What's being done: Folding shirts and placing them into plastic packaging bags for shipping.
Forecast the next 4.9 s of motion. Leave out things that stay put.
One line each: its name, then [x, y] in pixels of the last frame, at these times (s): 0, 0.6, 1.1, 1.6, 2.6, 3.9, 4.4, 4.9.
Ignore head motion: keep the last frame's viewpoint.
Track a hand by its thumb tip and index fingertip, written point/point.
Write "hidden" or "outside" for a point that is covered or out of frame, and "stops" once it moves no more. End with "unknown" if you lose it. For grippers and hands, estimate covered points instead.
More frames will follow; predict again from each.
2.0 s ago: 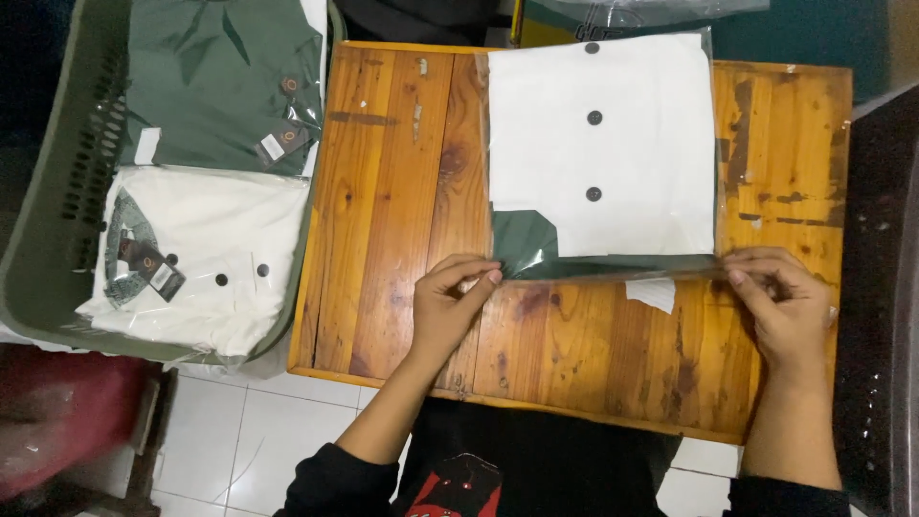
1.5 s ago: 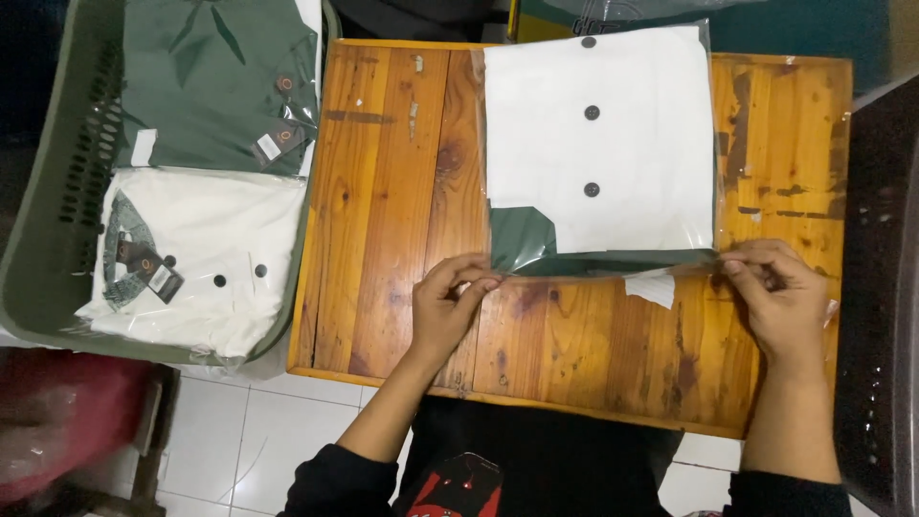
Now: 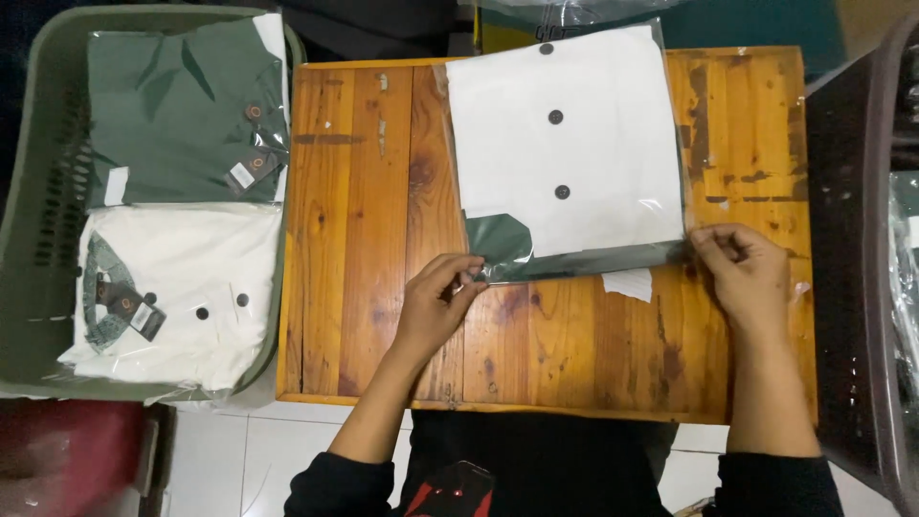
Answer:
left hand: [485, 284]/[484, 262] [489, 290]/[484, 260] [477, 280]/[479, 264] [476, 287]/[475, 266] [467, 278]/[453, 241] [495, 306]/[462, 241] [531, 258]/[516, 196] [481, 236]/[465, 241]
right hand: [695, 235]/[695, 232] [593, 279]/[607, 222] [532, 293]/[522, 245] [514, 292]/[500, 249] [512, 284]/[481, 263] [570, 265]/[550, 213] [641, 205]/[651, 157] [687, 210]/[703, 178]

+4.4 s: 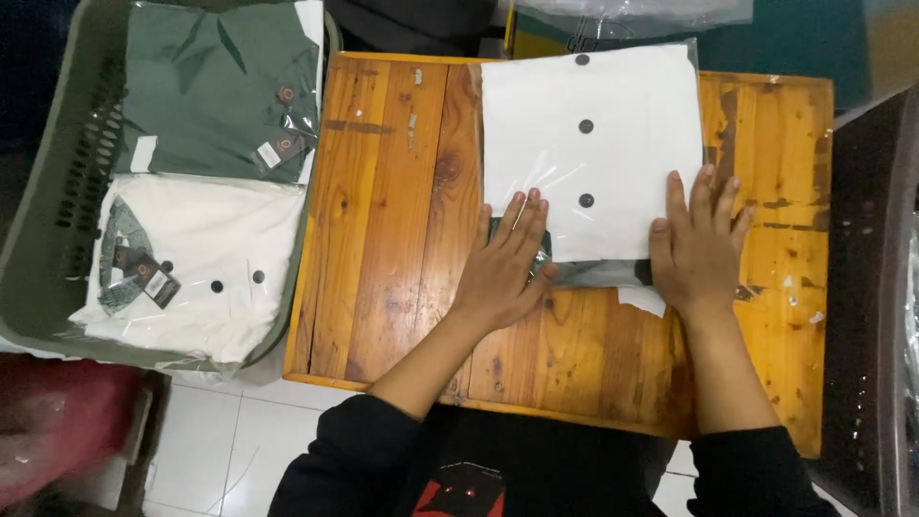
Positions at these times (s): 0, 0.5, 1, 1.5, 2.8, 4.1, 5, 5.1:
folded white shirt with green trim and black buttons: [593, 167] [594, 167] [592, 167] [591, 169] [593, 165] [595, 219] [545, 259] [549, 252]
clear plastic packaging bag: [593, 167] [594, 167] [592, 167] [591, 169] [593, 165] [595, 219] [545, 259] [549, 252]
left hand: [551, 261]/[541, 199] [501, 235]/[485, 239] [485, 271]/[472, 232] [492, 281]/[491, 254] [489, 279]/[487, 275] [484, 285]/[486, 283] [427, 358]/[430, 358] [419, 367]/[422, 345]
right hand: [664, 220]/[677, 174] [708, 230]/[727, 199] [542, 285]/[536, 271] [526, 289]/[529, 283] [688, 262]/[703, 228] [706, 261]/[703, 235] [660, 321]/[664, 280] [662, 345]/[662, 299]

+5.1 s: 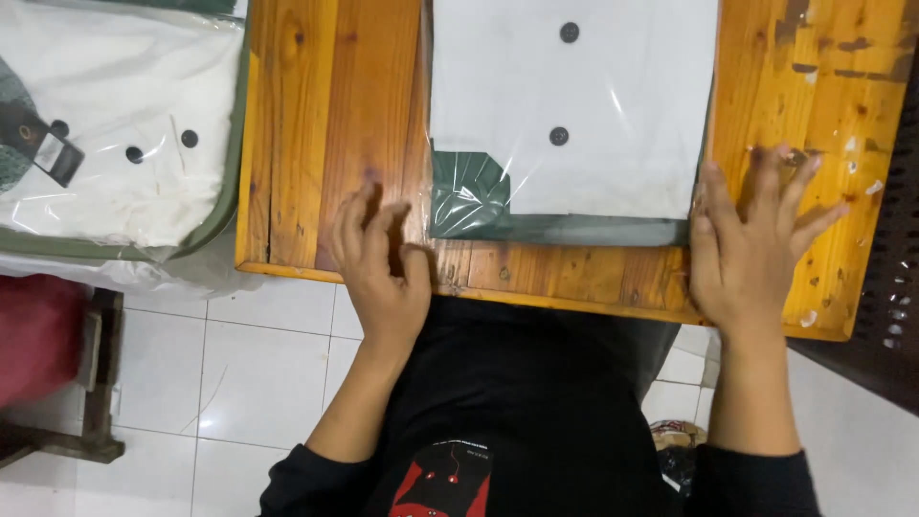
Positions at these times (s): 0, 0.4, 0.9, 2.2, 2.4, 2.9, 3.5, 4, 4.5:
folded white shirt with green trim and black buttons: [569, 108] [569, 81] [565, 79] [583, 92] [587, 93] [585, 91] [578, 82] [578, 80] [579, 93]
clear plastic packaging bag: [569, 108] [569, 81] [565, 79] [585, 92] [587, 93] [586, 91] [579, 82] [576, 89] [578, 113]
left hand: [408, 249]/[412, 221] [491, 207]/[469, 141] [442, 190]/[430, 156] [487, 236]/[470, 187] [487, 233]/[473, 189] [485, 238]/[475, 194] [486, 212]/[495, 164] [536, 237]/[534, 178] [583, 272]/[642, 179]
right hand: [702, 217]/[710, 159] [608, 208]/[616, 151] [702, 205]/[705, 165] [521, 201]/[522, 197] [523, 200]/[523, 197] [530, 195]/[526, 195] [558, 226]/[551, 226] [900, 353]/[878, 347] [638, 262]/[643, 249]

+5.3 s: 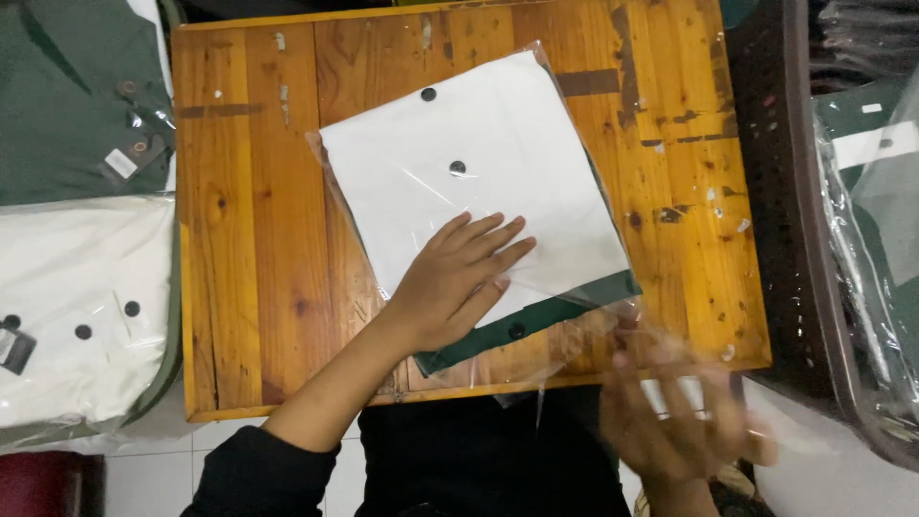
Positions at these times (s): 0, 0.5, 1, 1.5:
folded white shirt with green trim and black buttons: [475, 210] [489, 225] [518, 296] [604, 292]
clear plastic packaging bag: [480, 225] [494, 228] [367, 221] [329, 264]
left hand: [504, 280]/[533, 245] [426, 105]/[412, 86] [193, 129]/[203, 137] [178, 301]/[172, 272]
right hand: [620, 360]/[618, 350] [531, 332]/[505, 305] [683, 316]/[631, 312] [473, 319]/[437, 240]

